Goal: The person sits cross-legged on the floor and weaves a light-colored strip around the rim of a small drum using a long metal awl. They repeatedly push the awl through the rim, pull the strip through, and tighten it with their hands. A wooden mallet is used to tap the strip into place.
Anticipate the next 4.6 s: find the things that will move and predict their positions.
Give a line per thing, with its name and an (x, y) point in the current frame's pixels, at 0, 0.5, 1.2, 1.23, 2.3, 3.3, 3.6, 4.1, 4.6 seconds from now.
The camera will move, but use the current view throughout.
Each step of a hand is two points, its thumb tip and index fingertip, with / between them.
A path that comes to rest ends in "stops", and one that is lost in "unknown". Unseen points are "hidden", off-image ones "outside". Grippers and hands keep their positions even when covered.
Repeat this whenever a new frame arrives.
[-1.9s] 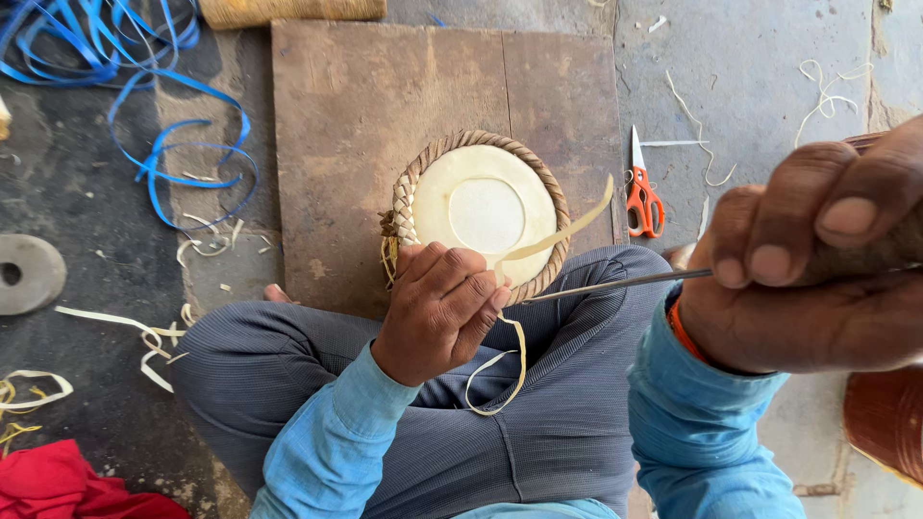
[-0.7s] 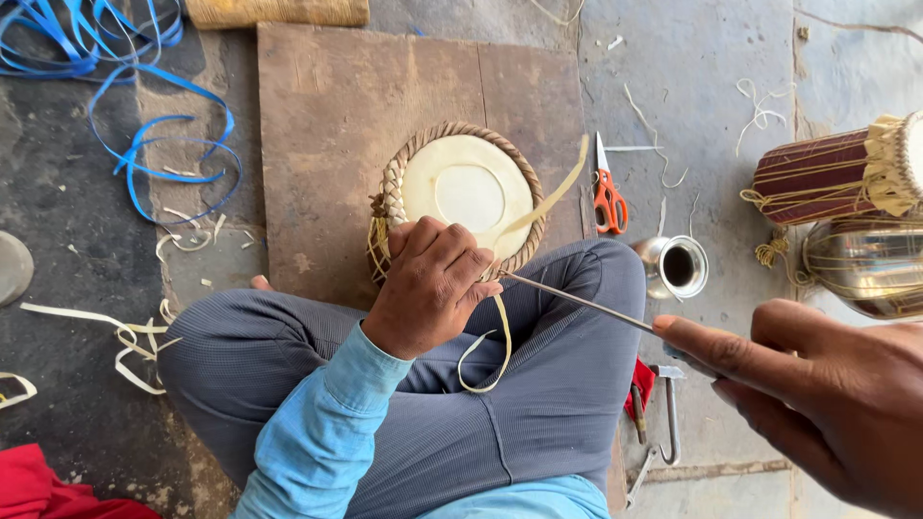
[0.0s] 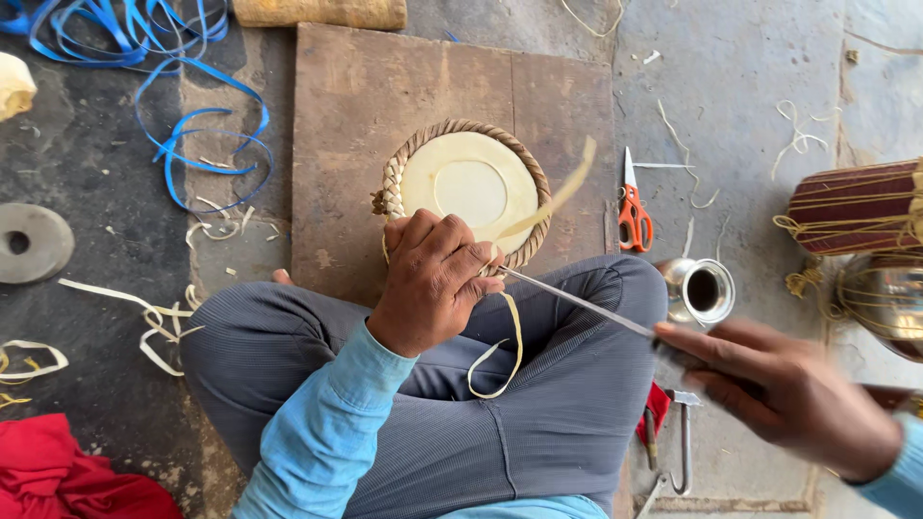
small drum with braided rim: (466, 200) (447, 194) (465, 206) (467, 211) (465, 212) (460, 213) (462, 217) (444, 204) (461, 223)
long metal awl with wooden handle: (656, 340) (593, 331) (532, 384) (532, 384) (532, 384) (497, 382) (489, 377) (531, 465) (520, 451)
cream rawhide strip: (548, 206) (546, 218) (560, 368) (557, 370) (489, 274) (463, 255) (470, 246) (492, 280) (499, 316)
left hand: (507, 288)/(498, 261) (495, 272)/(487, 249) (498, 284)/(525, 271) (500, 286)/(525, 271) (504, 287)/(499, 261) (493, 264)/(475, 262) (510, 290)/(486, 274) (475, 269)/(469, 253) (492, 303)/(499, 291)
right hand: (704, 390)/(671, 332) (617, 370)/(574, 346) (607, 317)/(544, 344) (577, 323)/(530, 341) (511, 288)/(531, 261) (487, 386)/(478, 395) (462, 390)/(464, 371) (537, 505)/(529, 472) (495, 322)/(506, 312)

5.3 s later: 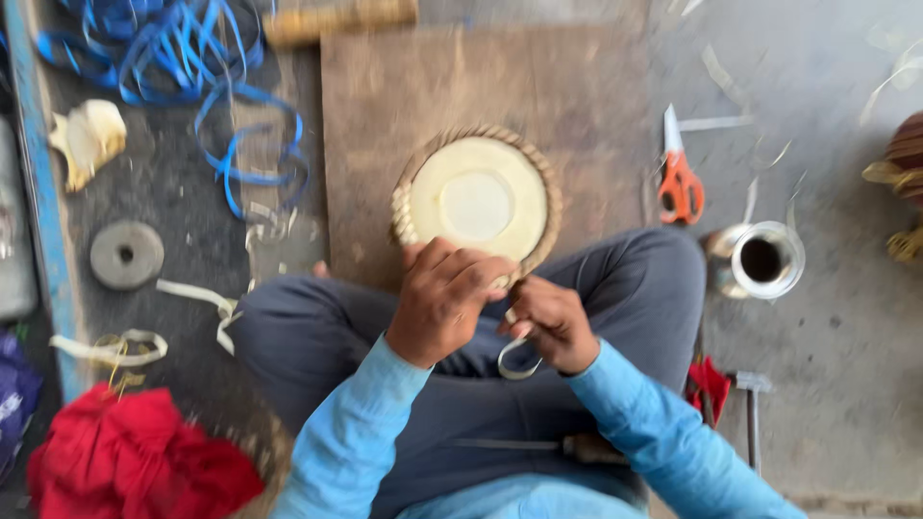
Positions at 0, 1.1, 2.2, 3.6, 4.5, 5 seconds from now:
long metal awl with wooden handle: (562, 447) (830, 297) (635, 197) (471, 200) stops
cream rawhide strip: (511, 372) (511, 372) (511, 372) (511, 372) (468, 389) (440, 416)
left hand: (498, 287)/(508, 265) (483, 278)/(479, 258) (472, 270)/(478, 231) (441, 308)/(436, 299) (428, 347)/(450, 339) (415, 402)/(443, 392)
right hand: (510, 327)/(512, 326) (839, 301)/(881, 292) (789, 136)/(711, 117) (590, 212)/(591, 226) (493, 406)/(480, 423) (544, 458)/(537, 445)

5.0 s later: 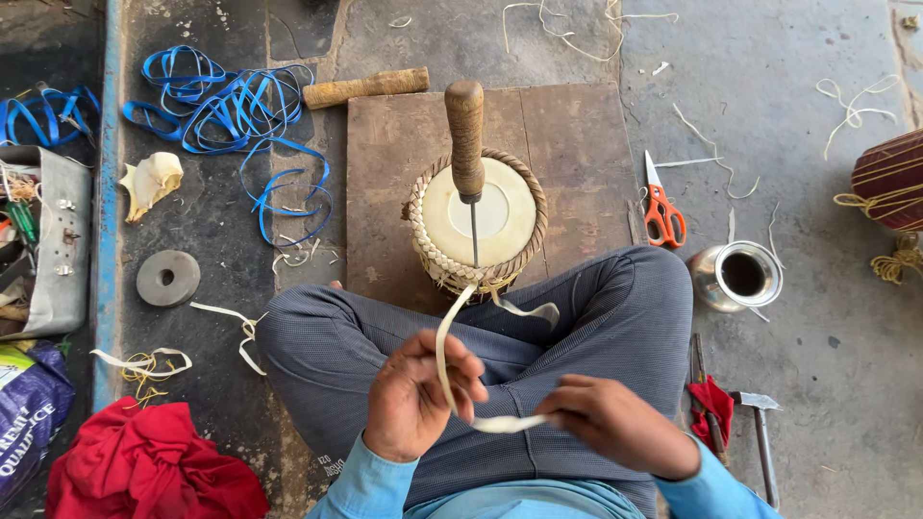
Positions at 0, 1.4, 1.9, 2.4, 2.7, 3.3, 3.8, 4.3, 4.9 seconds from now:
long metal awl with wooden handle: (469, 173) (469, 173) (469, 173) (469, 173) (469, 173) (469, 173) (469, 173) (469, 173) (466, 153)
cream rawhide strip: (456, 404) (452, 366) (452, 359) (452, 359) (455, 360) (467, 354) (466, 354) (471, 354) (482, 330)
left hand: (436, 357)/(459, 351) (470, 300)/(470, 298) (474, 304)/(471, 299) (478, 303)/(479, 301) (476, 300)/(480, 296) (480, 302)/(479, 295) (478, 299)/(476, 296) (484, 301)/(471, 295) (484, 289)/(494, 275)
right hand: (550, 426)/(543, 417) (512, 374)/(507, 364) (500, 324)/(495, 308) (498, 308)/(495, 290) (490, 298)/(484, 294) (500, 296)/(495, 292) (510, 290)/(510, 294) (508, 292)/(514, 297) (449, 169)/(496, 97)

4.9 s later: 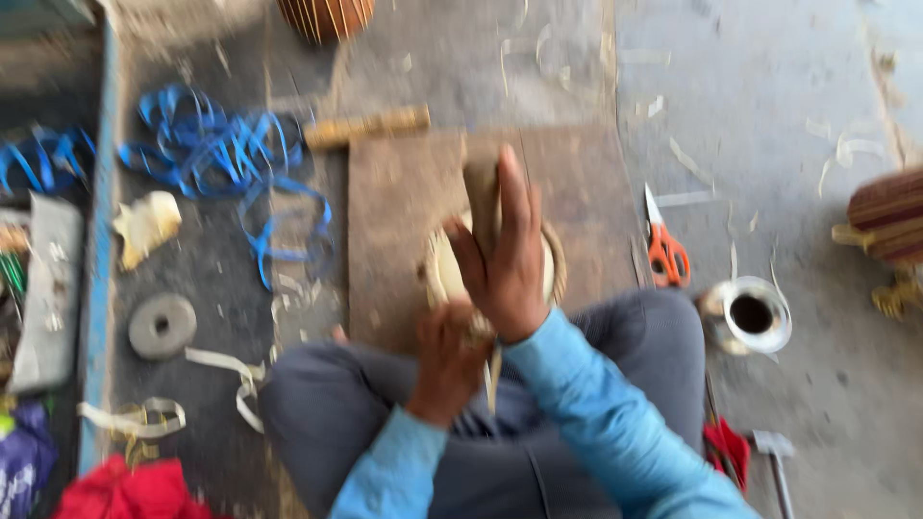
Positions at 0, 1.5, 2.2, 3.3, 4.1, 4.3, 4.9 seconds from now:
small drum with braided rim: (487, 271) (491, 263) (501, 266) (499, 276) (501, 267) (510, 267) (515, 257)
long metal awl with wooden handle: (485, 216) (556, 506) (556, 506) (556, 506) (556, 473) outside (884, 288)
cream rawhide strip: (492, 378) (503, 318) (570, 336) (585, 205) (547, 228) stops
left hand: (495, 338)/(506, 324) (491, 328)/(488, 312) (500, 330)/(494, 318) (501, 338)/(493, 324) (489, 341)/(482, 317) (499, 336)/(487, 317) (506, 306)/(497, 293)
right hand: (462, 226)/(512, 154) (517, 286)/(524, 281) (509, 318)/(515, 312) (588, 196)/(576, 179) (578, 487)/(565, 458) (833, 398)/(909, 348) (868, 302)/(901, 290)

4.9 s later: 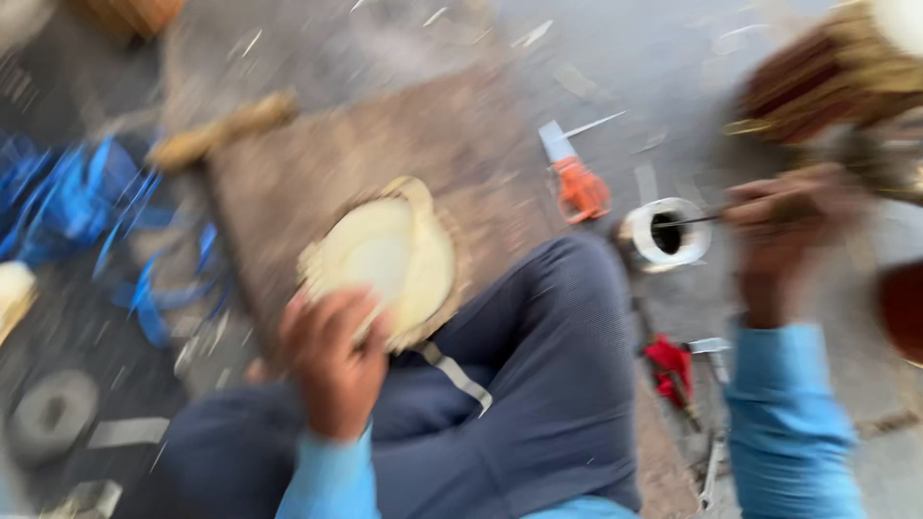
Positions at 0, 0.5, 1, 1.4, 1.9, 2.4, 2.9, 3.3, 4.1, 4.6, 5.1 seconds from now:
small drum with braided rim: (378, 265) (390, 275) (387, 273) (395, 305) (395, 316) (400, 321) (379, 273) stops
long metal awl with wooden handle: (743, 215) (528, 231) (327, 214) (210, 209) (290, 259) (353, 290) (354, 271) stops
cream rawhide strip: (459, 378) (459, 378) (459, 378) (459, 378) (459, 378) (459, 378) (459, 378) (416, 416) (398, 399) (403, 372) (403, 369)
left hand: (387, 316)/(373, 306) (401, 300)/(386, 296) (370, 301)/(367, 291) (356, 309)/(352, 286) (357, 312)/(353, 291) (350, 305)/(345, 287) (329, 347)/(329, 335) (408, 388)/(411, 392) (411, 406)/(419, 385) (403, 372)/(403, 367) (403, 359)/(405, 353)
right hand: (738, 224)/(763, 208) (672, 172)/(621, 163) (429, 136)/(414, 169) (188, 176)/(199, 220) (169, 160)/(212, 204) (261, 185)/(282, 242) (416, 236)/(414, 249) (436, 415)/(433, 432) (432, 425)/(427, 414) (447, 364)/(458, 341) (443, 369)/(445, 349)

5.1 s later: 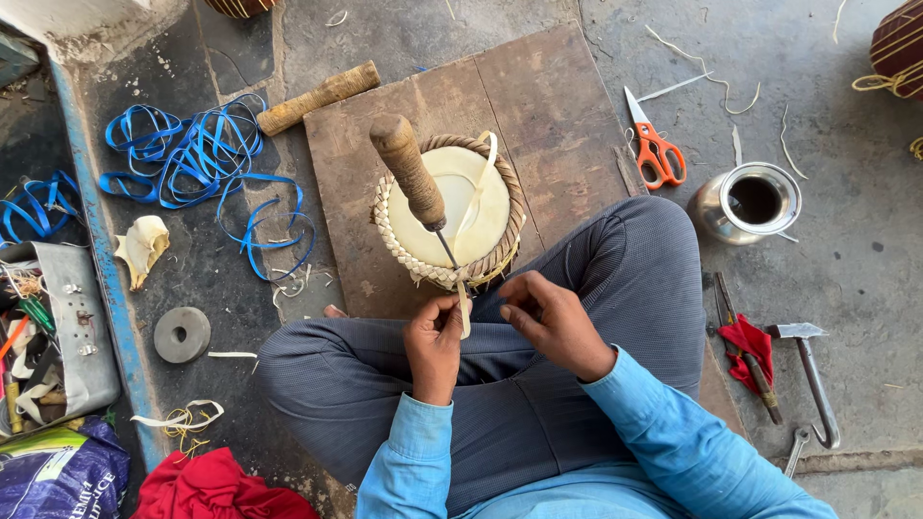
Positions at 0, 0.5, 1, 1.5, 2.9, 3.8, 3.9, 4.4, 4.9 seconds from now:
small drum with braided rim: (448, 212) (448, 212) (433, 225) (453, 219) (452, 212) (466, 220) (466, 220) (466, 220) (460, 213)
long metal awl with wooden handle: (424, 199) (424, 199) (428, 178) (577, 183) (507, 408) (535, 417) (529, 405) (556, 291) (597, 167)
cream rawhide strip: (464, 311) (468, 309) (473, 310) (481, 287) (511, 258) (480, 256) (475, 249) stops
cream rawhide strip: (487, 166) (487, 166) (487, 166) (487, 166) (487, 166) (504, 164) (505, 167) (395, 150) (521, 265)
left hand: (465, 302)/(467, 297) (470, 301)/(469, 293) (469, 304)/(460, 281) (471, 288)/(482, 273) (475, 278)/(465, 281) (484, 230)/(488, 219) (473, 229)/(484, 212) (476, 230)/(457, 219) (442, 173)/(426, 184)
right hand: (502, 312)/(505, 294) (489, 306)/(494, 294) (411, 208)/(443, 127) (543, 208)/(528, 155) (473, 246)/(479, 245) (515, 471)/(495, 437) (520, 451)/(500, 414) (571, 325)/(548, 259) (706, 81)/(629, 92)

